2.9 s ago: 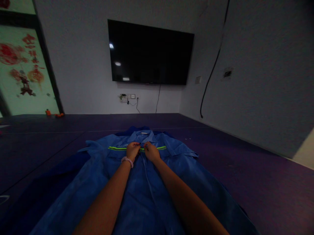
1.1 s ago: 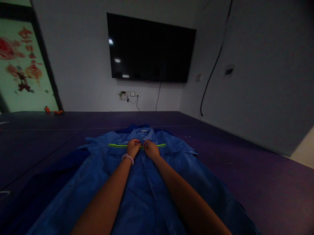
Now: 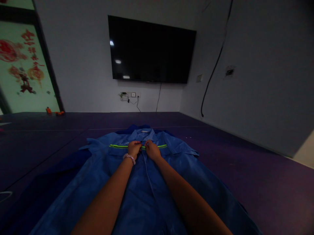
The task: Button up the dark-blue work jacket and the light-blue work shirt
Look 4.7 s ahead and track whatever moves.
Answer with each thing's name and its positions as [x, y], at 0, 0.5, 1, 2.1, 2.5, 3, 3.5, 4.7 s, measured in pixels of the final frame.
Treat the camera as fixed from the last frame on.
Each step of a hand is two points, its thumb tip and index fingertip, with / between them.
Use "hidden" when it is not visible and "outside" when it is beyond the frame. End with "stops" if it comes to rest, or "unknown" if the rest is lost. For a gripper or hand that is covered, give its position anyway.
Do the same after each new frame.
left hand: [142, 144]/[141, 143] [142, 145]/[141, 142] [141, 145]/[142, 144] [142, 145]/[143, 150] stops

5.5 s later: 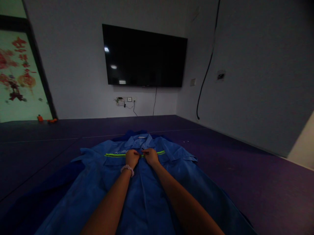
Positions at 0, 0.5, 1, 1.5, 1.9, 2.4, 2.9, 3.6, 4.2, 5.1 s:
left hand: [140, 155]/[140, 156] [140, 155]/[140, 156] [140, 154]/[140, 155] [140, 155]/[140, 155] [140, 156]/[140, 155] [140, 155]/[140, 155] [141, 155]/[141, 154] [138, 171]/[143, 168] [142, 175]/[146, 172] [139, 168]/[143, 169]
right hand: [145, 154]/[141, 152] [145, 154]/[141, 152] [144, 153]/[140, 151] [144, 155]/[138, 154] [144, 155]/[138, 153] [144, 155]/[138, 153] [143, 155]/[138, 154] [141, 168]/[145, 171] [146, 170]/[148, 173] [146, 167]/[143, 166]

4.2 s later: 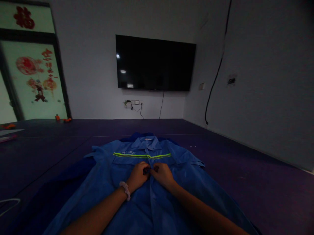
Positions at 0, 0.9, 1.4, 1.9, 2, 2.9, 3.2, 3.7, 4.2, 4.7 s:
left hand: [148, 175]/[152, 173] [146, 169]/[149, 170] [146, 170]/[149, 170] [144, 169]/[148, 167] [143, 169]/[147, 167] [148, 170]/[150, 168] [146, 171]/[149, 166] [146, 170]/[150, 168] stops
right hand: [152, 171]/[154, 174] [152, 169]/[149, 167] [151, 168]/[148, 169] [148, 171]/[149, 171] [148, 172]/[149, 171] [153, 166]/[154, 171] [152, 167]/[152, 171] [153, 166]/[152, 170] [152, 170]/[150, 169] [151, 169]/[149, 170]

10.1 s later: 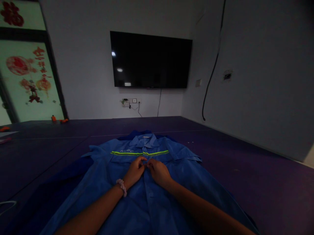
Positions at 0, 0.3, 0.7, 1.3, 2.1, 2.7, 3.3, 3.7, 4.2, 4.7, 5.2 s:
left hand: [145, 165]/[148, 161] [145, 165]/[149, 160] [145, 167]/[148, 161] [143, 170]/[145, 163] [142, 170]/[145, 164] [143, 170]/[146, 166] [143, 170]/[146, 167] stops

